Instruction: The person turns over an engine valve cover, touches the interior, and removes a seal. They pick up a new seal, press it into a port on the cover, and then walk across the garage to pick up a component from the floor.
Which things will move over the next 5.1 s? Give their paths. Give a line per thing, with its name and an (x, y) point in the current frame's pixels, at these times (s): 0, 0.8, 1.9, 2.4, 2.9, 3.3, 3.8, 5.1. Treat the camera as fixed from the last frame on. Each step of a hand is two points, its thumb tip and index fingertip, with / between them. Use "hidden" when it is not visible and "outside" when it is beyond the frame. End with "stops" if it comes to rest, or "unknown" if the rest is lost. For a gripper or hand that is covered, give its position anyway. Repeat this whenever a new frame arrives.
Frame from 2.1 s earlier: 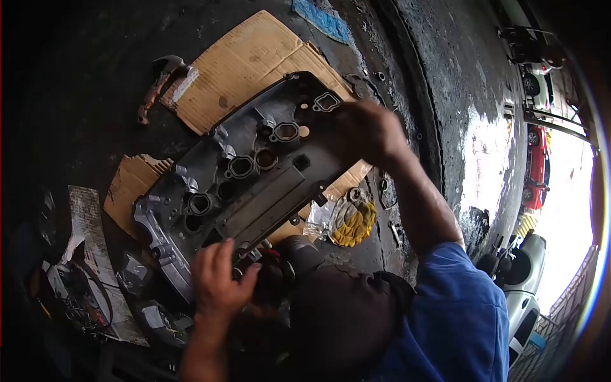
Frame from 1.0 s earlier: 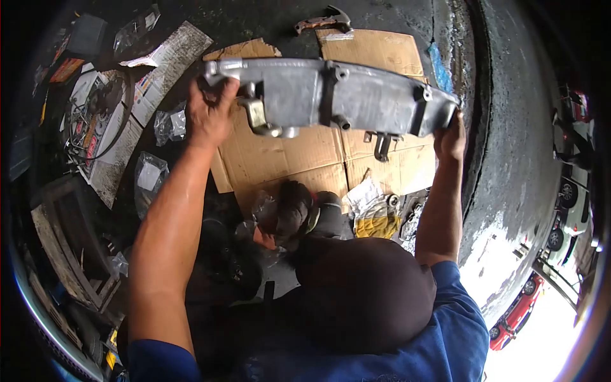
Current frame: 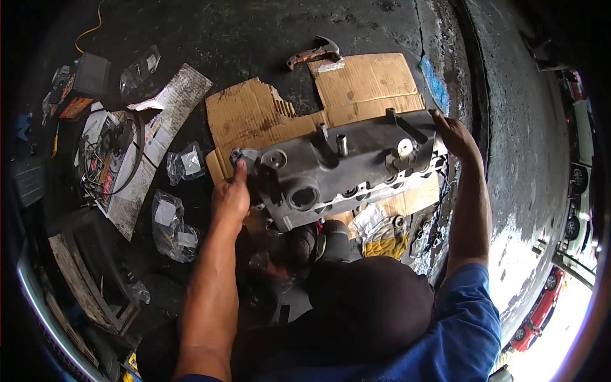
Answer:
grey metal engine valve cover: (339, 167) (329, 160) (340, 164) (345, 161) (341, 159) (349, 160) (335, 151) (288, 153)
left hand: (242, 159)/(246, 194) (244, 149)/(244, 177) (276, 273)/(272, 267) (243, 167)/(239, 177) (259, 143)/(261, 157) (251, 141)/(267, 149) (141, 188)/(170, 138) (172, 198)/(173, 143)
right hand: (434, 112)/(434, 126) (401, 99)/(406, 111) (404, 99)/(413, 109) (418, 116)/(419, 130) (418, 108)/(417, 127) (434, 111)/(432, 134) (476, 173)/(451, 154) (322, 199)/(322, 152)

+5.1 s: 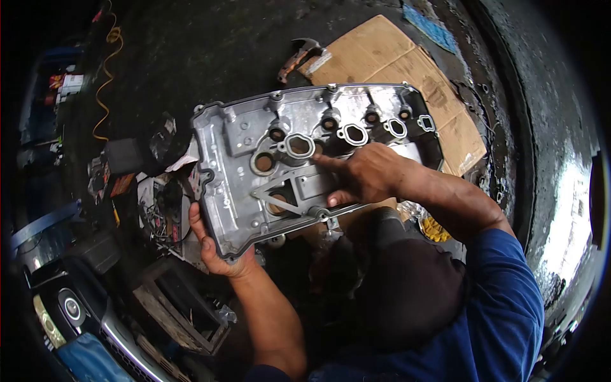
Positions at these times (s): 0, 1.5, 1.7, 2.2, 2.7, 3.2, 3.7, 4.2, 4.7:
grey metal engine valve cover: (310, 162) (321, 162) (322, 160) (325, 154) (324, 152) (334, 156) (329, 154) stops
dark round seal: hidden hidden hidden hidden hidden hidden hidden (491, 173) (507, 159)
left hand: (203, 244)/(194, 203) (199, 238)/(197, 199) (200, 235)/(198, 197) (200, 232)/(198, 198) (194, 231)/(192, 203) stops
right hand: (331, 205)/(326, 157) (384, 194)/(371, 177) (406, 173)/(382, 149) (392, 167)/(377, 141) (389, 165)/(373, 145) (494, 166)/(493, 169) (476, 199)/(478, 193) (491, 167)/(494, 162) (521, 172)/(507, 146)

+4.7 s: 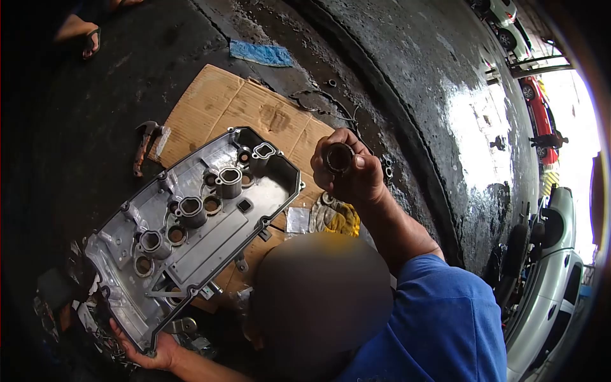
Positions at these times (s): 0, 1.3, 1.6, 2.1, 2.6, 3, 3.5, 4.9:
grey metal engine valve cover: (191, 231) (164, 244) (161, 249) (168, 245) (171, 241) (169, 240) (170, 240) (192, 230)
dark round seal: (338, 158) (330, 132) (325, 126) (311, 110) (292, 80) (319, 92) (312, 95) (357, 155)
left hand: (122, 344)/(111, 321) (120, 348)/(104, 325) (120, 351)/(104, 327) (116, 351)/(102, 328) (117, 352)/(100, 327) (114, 354)/(97, 328) (115, 353)/(99, 327) (114, 381)/(78, 327)
right hand: (361, 160)/(333, 144) (333, 129)/(331, 124) (324, 129)/(320, 114) (314, 116)/(303, 103) (300, 88)/(290, 65) (322, 98)/(319, 80) (315, 99)/(311, 85) (292, 147)/(290, 143)

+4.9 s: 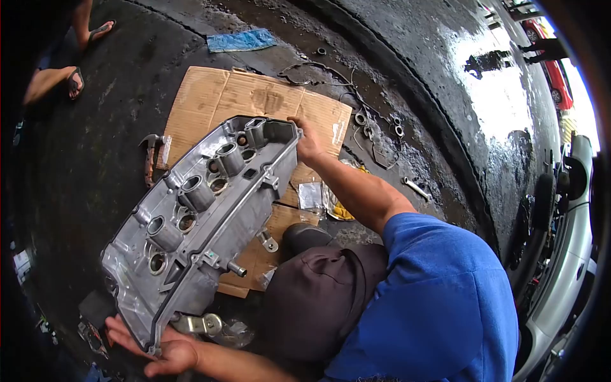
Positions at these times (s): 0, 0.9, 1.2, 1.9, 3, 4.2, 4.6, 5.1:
grey metal engine valve cover: (199, 224) (195, 199) (224, 190) (240, 193) (244, 186) stops
metal-rimmed ring seal: hidden (333, 167) (333, 167) (333, 167) (335, 164) (229, 229) (228, 229) (169, 245)
left hand: (141, 373)/(109, 331) (101, 312)/(89, 298) (143, 293)/(149, 274) (174, 258)/(184, 248) (195, 307)/(185, 304) (225, 228)/(222, 224) (226, 228)/(222, 225) (170, 246)/(165, 245)
right hand: (287, 124)/(286, 120) (295, 50)/(262, 58) (244, 38)/(240, 67) (226, 71)/(241, 74) (331, 174)/(333, 157) (237, 233)/(229, 222) (235, 231)/(227, 223) (171, 241)/(169, 241)

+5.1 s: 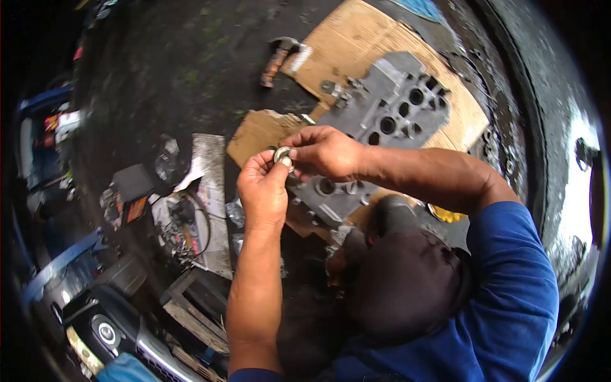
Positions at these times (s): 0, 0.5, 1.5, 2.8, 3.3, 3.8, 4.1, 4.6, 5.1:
metal-rimmed ring seal: (284, 156) (141, 223) (143, 241) (141, 247) (140, 249) (134, 255) (133, 258) stops
left hand: (286, 157)/(277, 153) (145, 226)/(137, 221) (149, 246)/(139, 240) (143, 255)/(135, 249) (145, 257)/(135, 250) (136, 262)/(128, 255) (136, 266)/(127, 258) (139, 265)/(128, 259) (132, 267)/(124, 261)
right hand: (289, 153)/(283, 150) (136, 223)/(136, 221) (139, 241)/(137, 240) (138, 252)/(138, 251) (141, 251)/(139, 253) (129, 262)/(129, 255) (130, 264)/(129, 259) (134, 260)/(131, 261) (128, 260)/(126, 260)

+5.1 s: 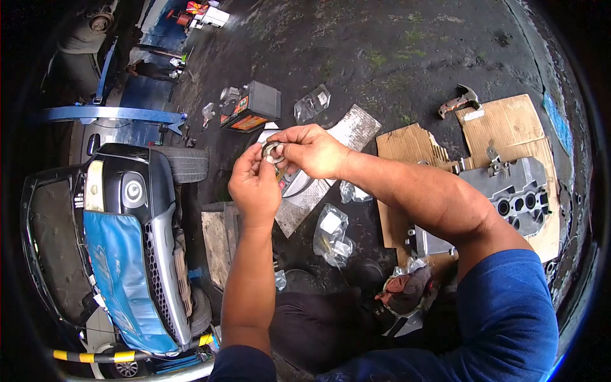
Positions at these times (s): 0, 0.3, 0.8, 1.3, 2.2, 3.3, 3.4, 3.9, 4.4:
grey metal engine valve cover: (485, 203) (485, 203) (485, 203) (485, 203) (485, 203) (485, 203) (485, 203) (485, 203) (487, 190)
metal-rimmed ring seal: (273, 152) (268, 152) (271, 152) (276, 152) (259, 171) (375, 239) (394, 252) (417, 253) (407, 214)
left hand: (268, 157)/(264, 146) (261, 157)/(258, 150) (266, 155)/(262, 153) (270, 153)/(267, 153) (255, 168)/(253, 160) (374, 240)/(377, 237) (393, 254)/(396, 252) (419, 253)/(421, 249) (411, 213)/(412, 211)
right hand: (275, 148)/(268, 147) (272, 154)/(265, 151) (274, 156)/(266, 152) (280, 156)/(271, 152) (429, 183)/(434, 181) (440, 258)/(444, 223) (443, 265)/(445, 236) (474, 263)/(475, 261) (450, 248)/(454, 207)

